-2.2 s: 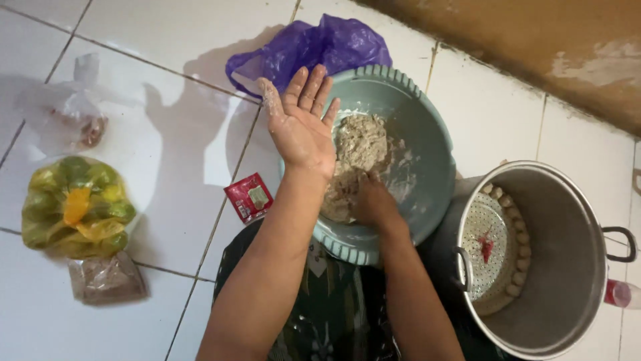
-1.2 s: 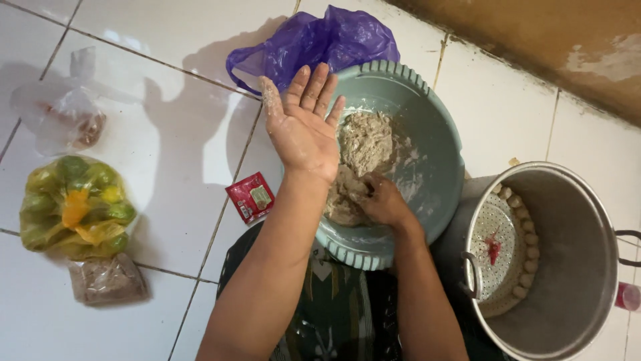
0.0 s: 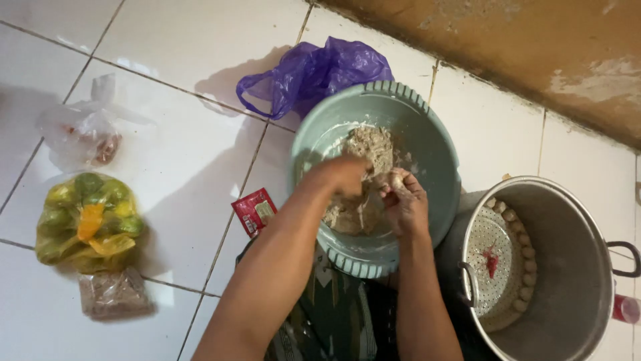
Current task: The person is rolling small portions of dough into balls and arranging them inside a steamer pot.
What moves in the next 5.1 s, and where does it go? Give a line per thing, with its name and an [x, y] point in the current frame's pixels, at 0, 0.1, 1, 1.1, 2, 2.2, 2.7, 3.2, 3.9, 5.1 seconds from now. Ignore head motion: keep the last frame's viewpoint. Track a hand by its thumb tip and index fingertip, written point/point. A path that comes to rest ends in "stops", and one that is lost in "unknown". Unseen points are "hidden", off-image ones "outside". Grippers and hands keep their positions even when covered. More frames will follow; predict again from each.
left hand: [351, 185]/[367, 179] [358, 195]/[361, 191] [376, 186]/[379, 176] [379, 185]/[381, 176] [389, 177]/[388, 169] [384, 180]/[386, 173] [381, 177]/[381, 168] [380, 187]/[377, 175] [379, 178]/[380, 165] [381, 178]/[388, 170]
right hand: [394, 178]/[392, 174] [399, 177]/[397, 172] [389, 183]/[390, 176] [393, 180]/[392, 180] [400, 183]/[395, 176] [392, 183]/[391, 181] [395, 187]/[393, 185] [382, 187]/[385, 182] [385, 184]/[386, 177] [394, 184]/[393, 179]

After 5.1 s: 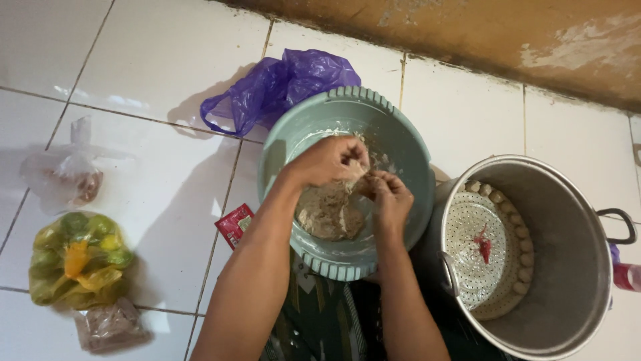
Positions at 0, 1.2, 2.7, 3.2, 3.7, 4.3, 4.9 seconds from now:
small beige dough ball: [363, 182] hidden hidden [401, 217] [488, 254] [450, 259] [424, 262]
left hand: [356, 176]/[361, 167] [332, 201]/[340, 190] [401, 174]/[431, 144] [380, 224]/[420, 141] [296, 138]/[330, 115] [292, 126]/[306, 121] [297, 125]/[305, 120]
right hand: [373, 178]/[372, 174] [417, 172]/[391, 191] [431, 290]/[425, 167] [421, 251]/[423, 153] [487, 256]/[491, 248] [444, 276]/[434, 262] [430, 272]/[424, 265]

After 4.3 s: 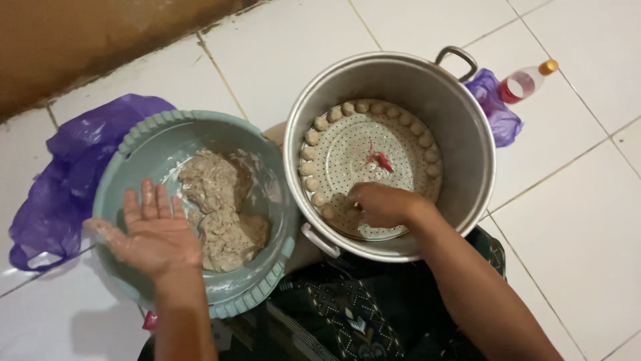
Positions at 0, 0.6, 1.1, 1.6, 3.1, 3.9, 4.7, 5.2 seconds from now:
small beige dough ball: hidden hidden hidden hidden [242, 212] [250, 200] [243, 211] [252, 215]
left hand: [86, 229]/[130, 192] [86, 226]/[128, 192] [92, 226]/[132, 192] [48, 250]/[93, 200] [86, 190]/[113, 171] [240, 208]/[241, 205] [229, 207]/[235, 213] [223, 211]/[227, 203]
right hand: [361, 218]/[348, 212] [350, 223]/[344, 220] [347, 228]/[348, 222] [358, 161]/[359, 155] [236, 222]/[241, 214] [256, 202]/[255, 203] [262, 203]/[257, 197] [261, 210]/[250, 201]

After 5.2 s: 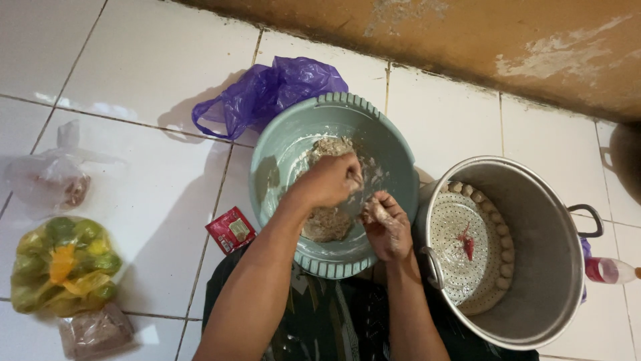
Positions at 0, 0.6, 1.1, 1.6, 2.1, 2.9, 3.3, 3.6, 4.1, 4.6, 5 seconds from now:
left hand: [356, 190]/[358, 186] [339, 207]/[326, 196] [362, 191]/[371, 181] [362, 198]/[367, 194] [358, 203]/[362, 197] [313, 200]/[314, 197] [315, 202]/[313, 198] [314, 203]/[312, 197] [321, 209]/[318, 201] [319, 208]/[317, 200] [316, 206]/[316, 199]
right hand: [382, 210]/[377, 197] [420, 198]/[398, 218] [375, 198]/[374, 191] [373, 199]/[370, 194] [372, 202]/[368, 199] [402, 195]/[387, 213] [383, 196]/[370, 181] [401, 195]/[388, 216] [401, 193]/[379, 204] [409, 194]/[374, 200] [412, 194]/[372, 191]

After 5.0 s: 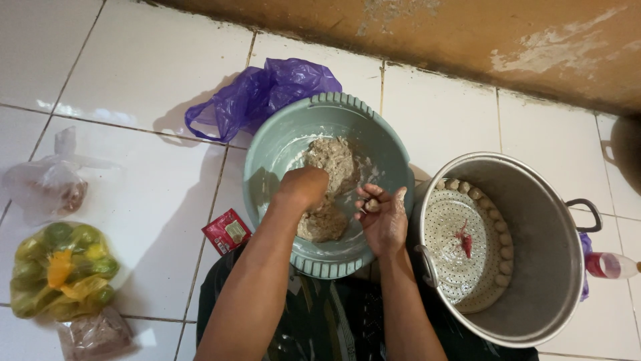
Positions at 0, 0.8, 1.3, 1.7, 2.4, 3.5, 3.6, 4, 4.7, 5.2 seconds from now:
small beige dough ball: [372, 206] hidden hidden [354, 212] [481, 225] [426, 279] [425, 279] [421, 283] hidden hidden
left hand: [313, 205]/[312, 198] [337, 159]/[363, 123] [340, 190]/[365, 123] [324, 216]/[367, 139] [270, 153]/[299, 136] [286, 139]/[291, 136] [286, 138]/[292, 135] [282, 139]/[290, 134] [262, 132]/[278, 124] [251, 123]/[272, 115]
right hand: [408, 190]/[368, 188] [361, 257]/[359, 178] [391, 291]/[375, 166] [349, 273]/[362, 166] [477, 222]/[479, 208] [433, 286]/[425, 270] [432, 286]/[424, 271] [430, 285]/[422, 278] [427, 261]/[430, 257] [352, 205]/[353, 197]

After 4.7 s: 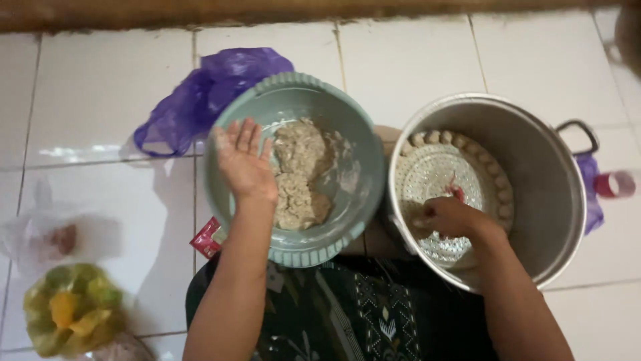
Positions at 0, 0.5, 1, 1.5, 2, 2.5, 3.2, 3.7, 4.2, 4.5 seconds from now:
left hand: [216, 134]/[237, 121] [203, 128]/[228, 114] [199, 129]/[226, 115] [200, 129]/[226, 114] [201, 125]/[225, 115] [329, 179]/[324, 158] [313, 185]/[319, 173] [310, 178]/[311, 174] [289, 169]/[291, 167] [286, 175]/[289, 171]
right hand: [424, 224]/[427, 219] [327, 186]/[328, 177] [312, 206]/[309, 189] [308, 196]/[302, 181] [311, 209]/[309, 197] [338, 181]/[330, 170] [353, 170]/[343, 174] [326, 183]/[327, 177] [338, 173]/[333, 179] [339, 172]/[335, 176]

